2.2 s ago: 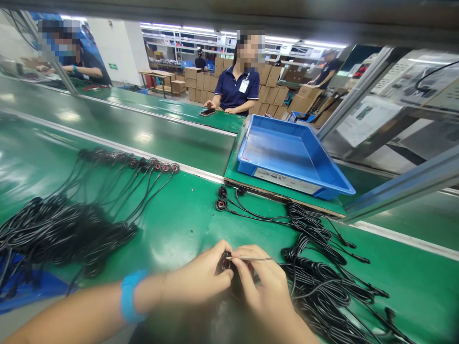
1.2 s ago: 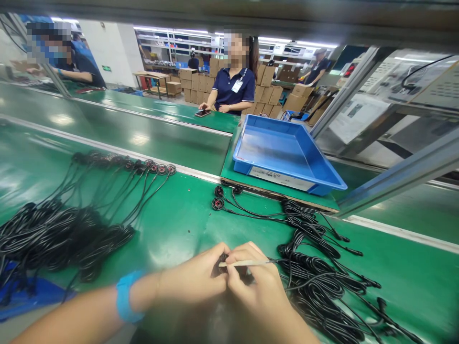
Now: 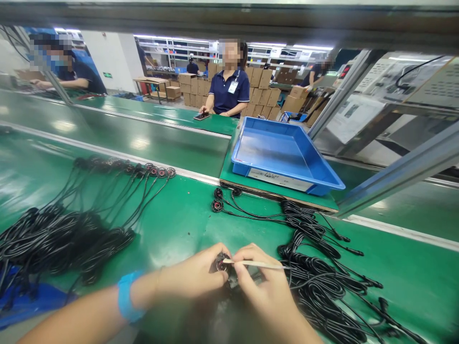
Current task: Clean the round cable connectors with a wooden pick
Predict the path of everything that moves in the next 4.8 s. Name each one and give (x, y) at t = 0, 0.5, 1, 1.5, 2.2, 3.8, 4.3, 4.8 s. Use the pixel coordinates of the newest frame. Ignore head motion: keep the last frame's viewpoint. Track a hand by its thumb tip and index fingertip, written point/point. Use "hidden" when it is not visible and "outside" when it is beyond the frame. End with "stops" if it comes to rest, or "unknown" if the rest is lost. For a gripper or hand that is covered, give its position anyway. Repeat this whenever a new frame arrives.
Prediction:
wooden pick: (255, 264) (248, 273) (247, 276) (251, 275) (257, 238) stops
large bundle of black connector cables: (317, 289) (317, 289) (317, 289) (317, 289) (317, 289) (297, 308) (306, 338) outside
left hand: (227, 275)/(229, 269) (230, 275)/(231, 268) (228, 277)/(230, 265) (226, 284)/(230, 263) (224, 259)/(229, 257) outside outside unknown
right hand: (237, 262)/(234, 265) (235, 270)/(228, 268) (234, 273)/(227, 269) (238, 273)/(229, 274) (238, 270)/(233, 268) (307, 324)/(285, 256) outside/(307, 297) outside

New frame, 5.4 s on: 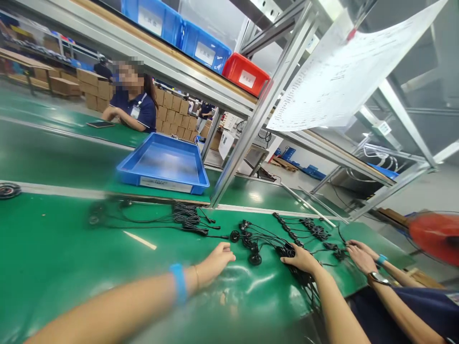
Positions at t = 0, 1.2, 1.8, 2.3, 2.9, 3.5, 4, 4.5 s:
wooden pick: (140, 240) hidden hidden (187, 217) (183, 220) (173, 235) (162, 252) (162, 252)
large bundle of black connector cables: (283, 252) hidden (240, 224) stops
small bundle of black connector cables: (169, 216) (170, 207) (163, 214) (164, 216) (159, 226) (122, 229) (146, 230) (151, 232)
left hand: (235, 260)/(234, 249) (134, 219)/(132, 205) (100, 201)/(107, 200) (101, 233)/(106, 203) (94, 250)/(112, 226) (74, 269)/(89, 247) (72, 254)/(90, 230) (77, 256)/(90, 237)

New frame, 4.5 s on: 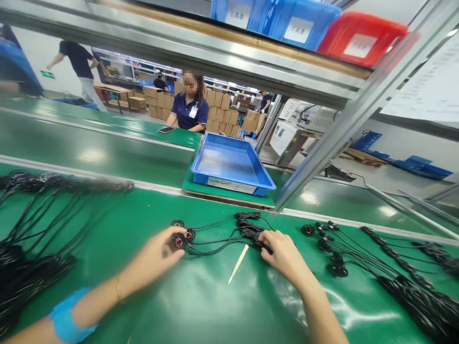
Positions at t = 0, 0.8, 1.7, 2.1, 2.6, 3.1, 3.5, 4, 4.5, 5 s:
round black connector with cable: (178, 242) (189, 252) (189, 260) (192, 261) (189, 256) (193, 260) (193, 264) (192, 264) (191, 264) (188, 265)
left hand: (182, 249)/(186, 234) (188, 265)/(196, 239) (191, 271)/(195, 248) (193, 269)/(198, 247) (191, 265)/(192, 245) (192, 264)/(196, 250) (195, 281)/(198, 252) (197, 277)/(201, 249) (193, 276)/(201, 249) (190, 258)/(198, 256)
right hand: (268, 248)/(261, 242) (204, 279)/(200, 261) (208, 270)/(205, 271) (211, 268)/(206, 255) (206, 269)/(203, 273) (214, 270)/(213, 273) (209, 276)/(210, 283) (210, 276)/(206, 281) (209, 275)/(203, 270) (207, 279)/(200, 272)

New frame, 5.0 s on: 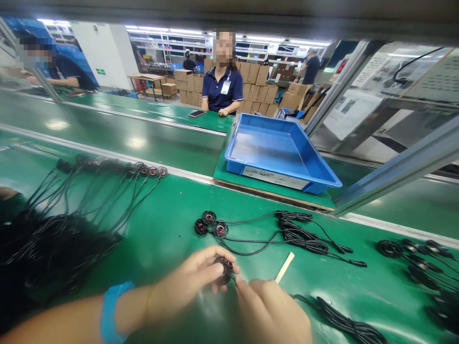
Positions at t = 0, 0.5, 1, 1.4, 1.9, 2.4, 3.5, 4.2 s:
left hand: (226, 266)/(235, 264) (220, 268)/(235, 259) (223, 272)/(237, 269) (220, 272)/(233, 257) (225, 263)/(232, 252) (224, 266)/(235, 251) (227, 269)/(235, 257) (222, 275)/(236, 260)
right hand: (245, 292)/(236, 281) (236, 296)/(229, 286) (236, 294)/(230, 285) (236, 293)/(233, 290) (235, 288)/(232, 273) (237, 291)/(231, 287) (241, 293)/(237, 306) (237, 295)/(234, 306)

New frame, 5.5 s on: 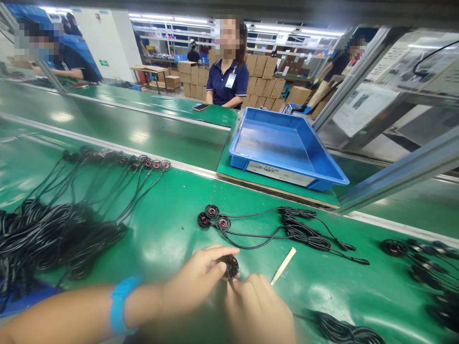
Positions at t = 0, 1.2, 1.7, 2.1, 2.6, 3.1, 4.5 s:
left hand: (230, 263)/(241, 253) (234, 270)/(240, 267) (228, 267)/(237, 251) (230, 260)/(240, 258) (228, 255)/(239, 257) (227, 275)/(234, 262) (225, 273)/(233, 261)
right hand: (236, 284)/(234, 299) (234, 285)/(236, 297) (239, 278)/(240, 289) (238, 283)/(238, 293) (239, 281)/(239, 292) (234, 283)/(234, 291) (234, 287)/(229, 291)

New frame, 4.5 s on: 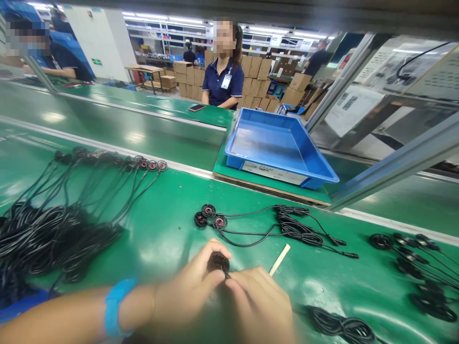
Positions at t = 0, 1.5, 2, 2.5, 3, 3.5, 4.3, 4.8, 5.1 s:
wooden pick: (279, 261) (279, 261) (279, 261) (280, 272) (284, 264) (254, 279) (240, 263) (244, 266) (245, 265)
round black connector with cable: (219, 265) (219, 280) (220, 260) (222, 247) (219, 253) (222, 263) (224, 268) stops
left hand: (221, 270)/(229, 259) (226, 294)/(228, 286) (227, 265)/(228, 255) (228, 261)/(229, 236) (227, 264)/(228, 251) (231, 277)/(232, 262) (228, 283)/(232, 272) stops
right hand: (231, 284)/(225, 287) (229, 288)/(228, 289) (235, 272)/(231, 278) (289, 266)/(286, 273) (281, 261)/(278, 261) (247, 273)/(244, 274) (241, 267)/(231, 266) stops

